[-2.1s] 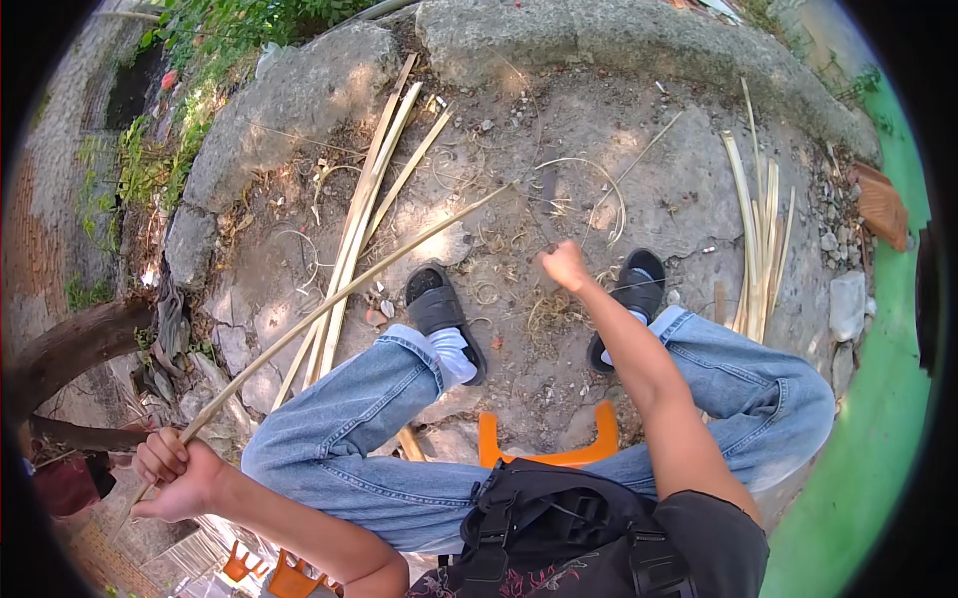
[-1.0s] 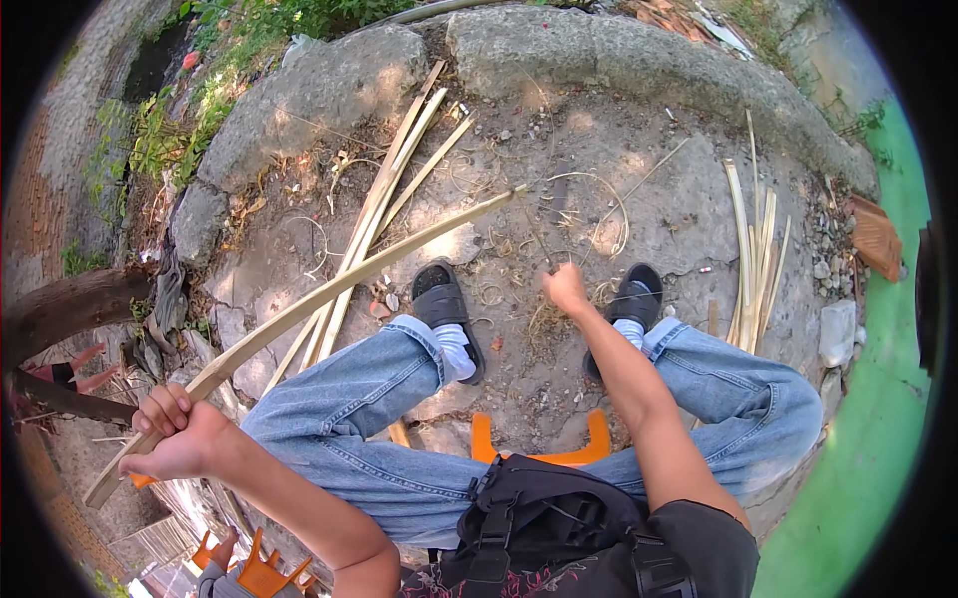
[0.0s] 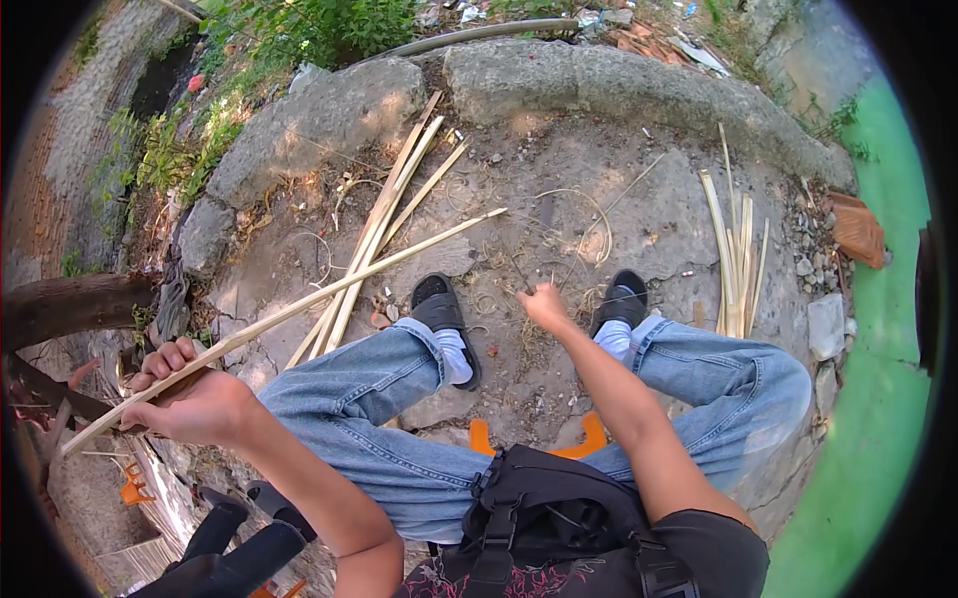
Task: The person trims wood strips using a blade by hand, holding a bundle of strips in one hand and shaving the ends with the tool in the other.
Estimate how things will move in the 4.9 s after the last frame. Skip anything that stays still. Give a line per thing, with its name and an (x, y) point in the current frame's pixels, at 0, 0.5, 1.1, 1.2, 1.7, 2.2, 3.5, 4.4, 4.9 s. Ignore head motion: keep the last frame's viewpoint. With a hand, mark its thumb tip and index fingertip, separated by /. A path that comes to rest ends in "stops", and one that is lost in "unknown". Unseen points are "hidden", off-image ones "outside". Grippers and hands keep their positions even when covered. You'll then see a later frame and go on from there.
long pale bamboo strip: (292, 309) (318, 310) (311, 309) (317, 308) (318, 306) (319, 308) (301, 318) (304, 317) (292, 329)
dark long-bladed machete: (512, 263) (497, 245) (471, 249) (477, 251) (503, 238) (513, 260) (430, 264) (395, 283) (314, 320)
left hand: (119, 422)/(152, 375) (128, 449)/(154, 393) (128, 449)/(156, 391) (129, 449)/(157, 390) (125, 451)/(151, 393) (120, 455)/(148, 399) (128, 451)/(156, 398) (126, 457)/(152, 399) (134, 472)/(159, 408)
right hand: (522, 290)/(532, 298) (522, 287)/(529, 289) (498, 296)/(509, 300) (502, 295)/(512, 299) (524, 275)/(535, 277) (525, 289)/(537, 291) (471, 315)/(479, 317) (450, 322)/(463, 323) (400, 361)/(415, 360)

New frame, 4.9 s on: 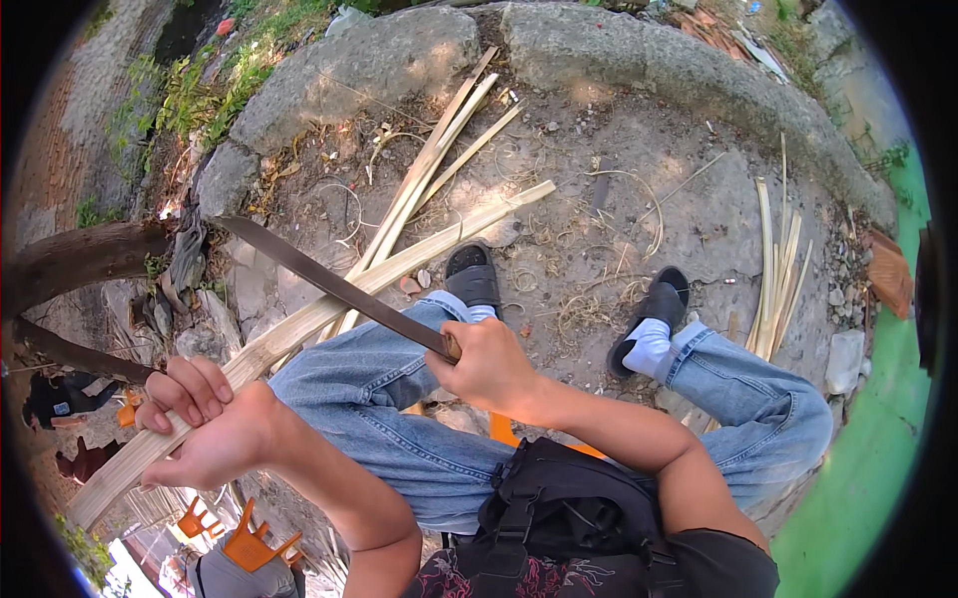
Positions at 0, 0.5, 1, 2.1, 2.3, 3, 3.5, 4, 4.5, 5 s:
long pale bamboo strip: (322, 312) (327, 308) (330, 302) (317, 326) (315, 330) (340, 304) (334, 305) (333, 309) (333, 306) (341, 292)
dark long-bladed machete: (344, 292) (400, 261) (409, 259) (452, 237) (470, 239) (430, 238) (470, 230) (537, 222) (457, 233) (475, 222)
left hand: (137, 483)/(161, 410) (134, 487)/(159, 411) (129, 478)/(156, 405) (143, 512)/(173, 446) (144, 514)/(170, 441) (132, 509)/(164, 442) (122, 490)/(153, 428) (140, 471)/(172, 407) (132, 486)/(161, 420) (120, 477)/(154, 416)
right hand: (439, 346)/(455, 346) (472, 328)/(483, 330) (473, 327)/(485, 330) (504, 307)/(518, 319) (502, 312)/(515, 325) (493, 308)/(508, 316) (507, 292)/(520, 300) (548, 281)/(557, 289) (506, 304)/(518, 311) (516, 286)/(526, 288)

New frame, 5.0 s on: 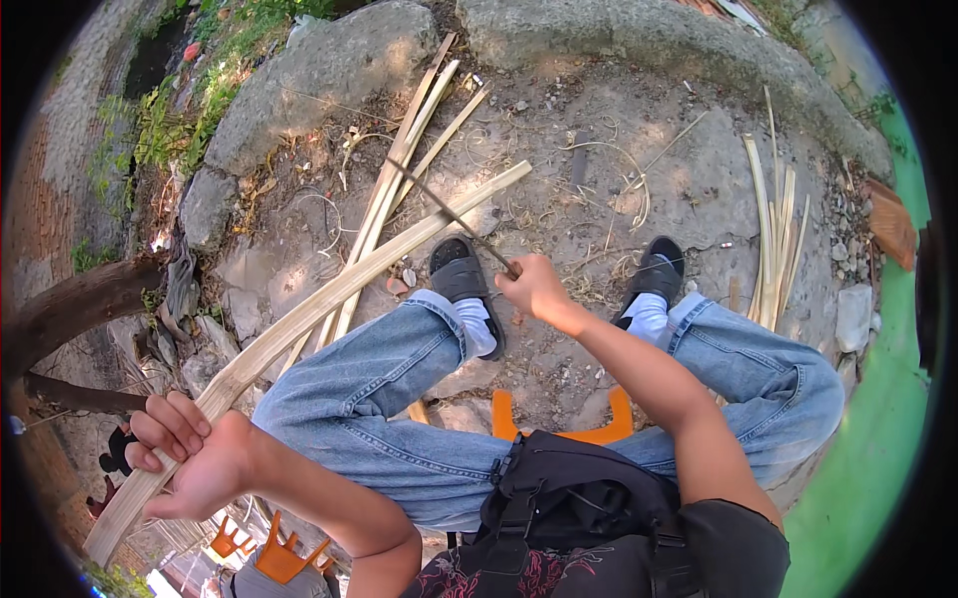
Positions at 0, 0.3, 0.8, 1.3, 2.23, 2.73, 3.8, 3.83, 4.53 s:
long pale bamboo strip: (308, 311) (316, 300) (325, 292) (340, 287) (322, 293) stops
dark long-bladed machete: (452, 215) (530, 205) (493, 203) (469, 205) (486, 209) (503, 206) (470, 219) (466, 223) (478, 214)
left hand: (131, 507)/(152, 449) (133, 516)/(153, 457) (112, 474)/(136, 445) (103, 472)/(140, 447) (128, 487)/(144, 438) (126, 488)/(145, 438) (121, 473)/(136, 431) (122, 477)/(137, 431) (125, 479)/(149, 442)
right hand: (501, 275)/(513, 276) (555, 237)/(567, 243) (529, 254)/(541, 258) (522, 260)/(535, 265) (518, 260)/(528, 264) (520, 265)/(528, 268) (509, 279)/(523, 283) (509, 279)/(522, 283) (513, 266)/(522, 270)

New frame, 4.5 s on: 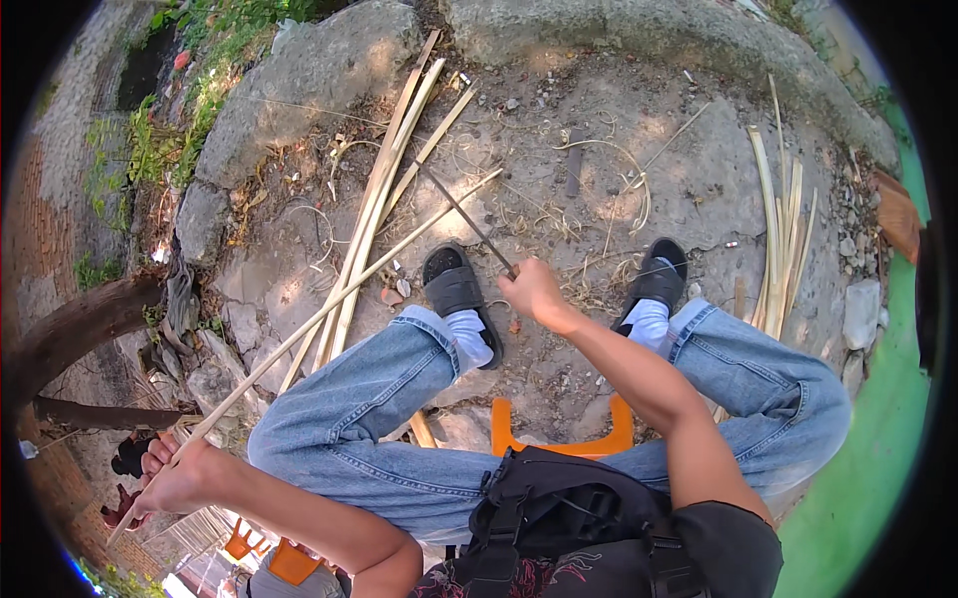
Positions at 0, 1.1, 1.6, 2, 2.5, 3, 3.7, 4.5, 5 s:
dark long-bladed machete: (467, 220) (507, 197) (523, 209) (522, 200) (496, 216) (471, 231) (453, 225) (471, 220) (528, 202)
right hand: (505, 273)/(515, 276) (530, 247)/(541, 253) (531, 259)/(543, 261) (544, 249)/(556, 250) (532, 272)/(544, 273) (517, 285)/(527, 285) (512, 268)/(526, 274) (522, 265)/(535, 269) (544, 247)/(557, 250)

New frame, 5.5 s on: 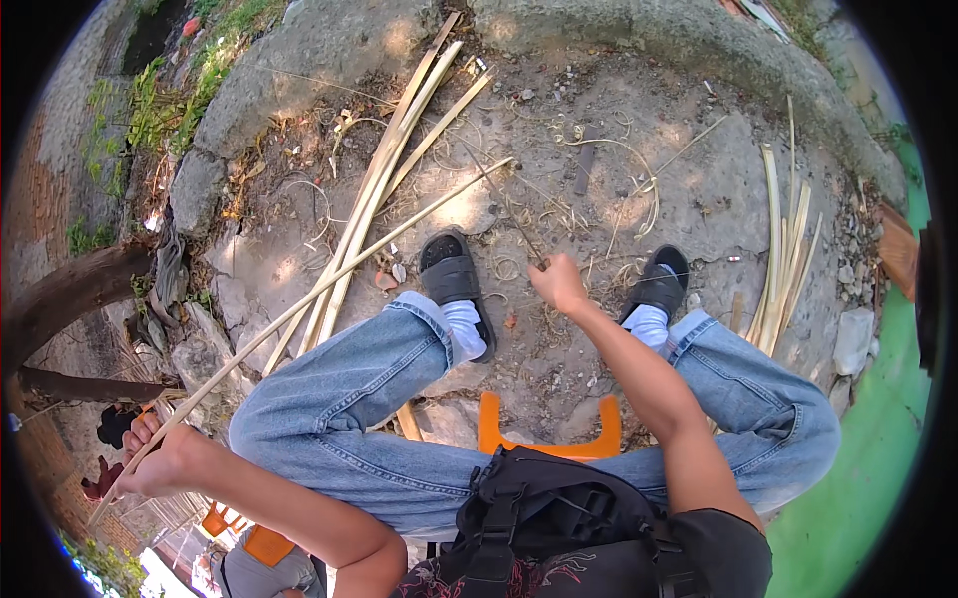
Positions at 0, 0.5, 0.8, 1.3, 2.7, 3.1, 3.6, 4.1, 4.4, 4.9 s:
long pale bamboo strip: (299, 305) (267, 308) (255, 334) (273, 325) (159, 478) (188, 429) (196, 423) (197, 447) (212, 455) (255, 546)
dark long-bladed machete: (503, 203) (504, 187) (542, 186) (532, 215) (560, 256) (522, 263) (466, 274) (449, 283) (409, 297) (454, 285)
left hand: (118, 493)/(133, 453) (106, 459)/(122, 427) (104, 458)/(133, 446) (113, 426)/(138, 444) (102, 521)/(111, 465) (90, 484)/(112, 435) (93, 489)/(116, 437) (100, 504)/(141, 466) (110, 520)/(155, 477) (158, 594)/(198, 560)
right hand: (532, 258)/(544, 264) (530, 237)/(542, 243) (564, 227)/(579, 227) (556, 254)/(569, 257) (578, 343)/(597, 353) (539, 346)/(575, 358) (521, 354)/(537, 370) (506, 369)/(528, 383) (490, 387)/(513, 406) (520, 376)/(539, 393)

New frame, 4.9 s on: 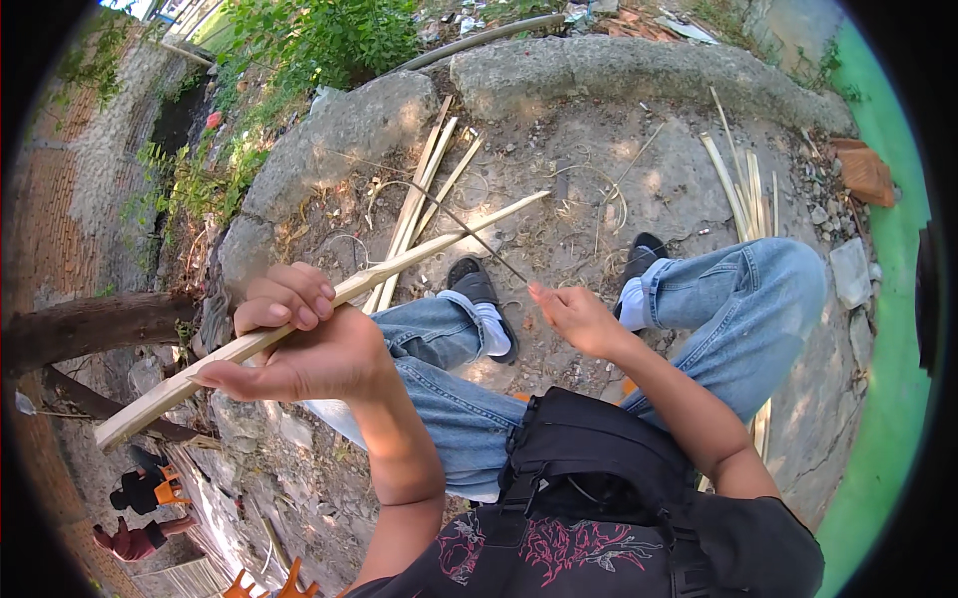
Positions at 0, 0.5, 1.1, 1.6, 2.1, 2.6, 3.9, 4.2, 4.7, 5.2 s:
long pale bamboo strip: (352, 286) (336, 304) (356, 275) (375, 257) (384, 258) (393, 269) (395, 275) (396, 275) (392, 269) (396, 266)
dark long-bladed machete: (476, 236) (502, 203) (495, 222) (459, 253) (463, 232) (473, 227) (426, 252) (436, 245) (453, 250) (470, 227)
left hand: (195, 386)/(284, 316) (183, 411)/(271, 375) (204, 317)/(255, 351) (218, 320)/(273, 348) (227, 329)/(274, 365) (229, 344)/(274, 385) (220, 346)/(274, 388) (221, 345)/(275, 387) (237, 337)/(280, 381) (246, 338)/(286, 385)
right hand: (532, 287)/(554, 325) (555, 263)/(568, 305) (552, 272)/(568, 305) (539, 293)/(561, 326) (523, 291)/(540, 321) (519, 291)/(537, 324) (507, 299)/(526, 329) (516, 291)/(533, 323) (515, 289)/(538, 324) (521, 271)/(548, 311)

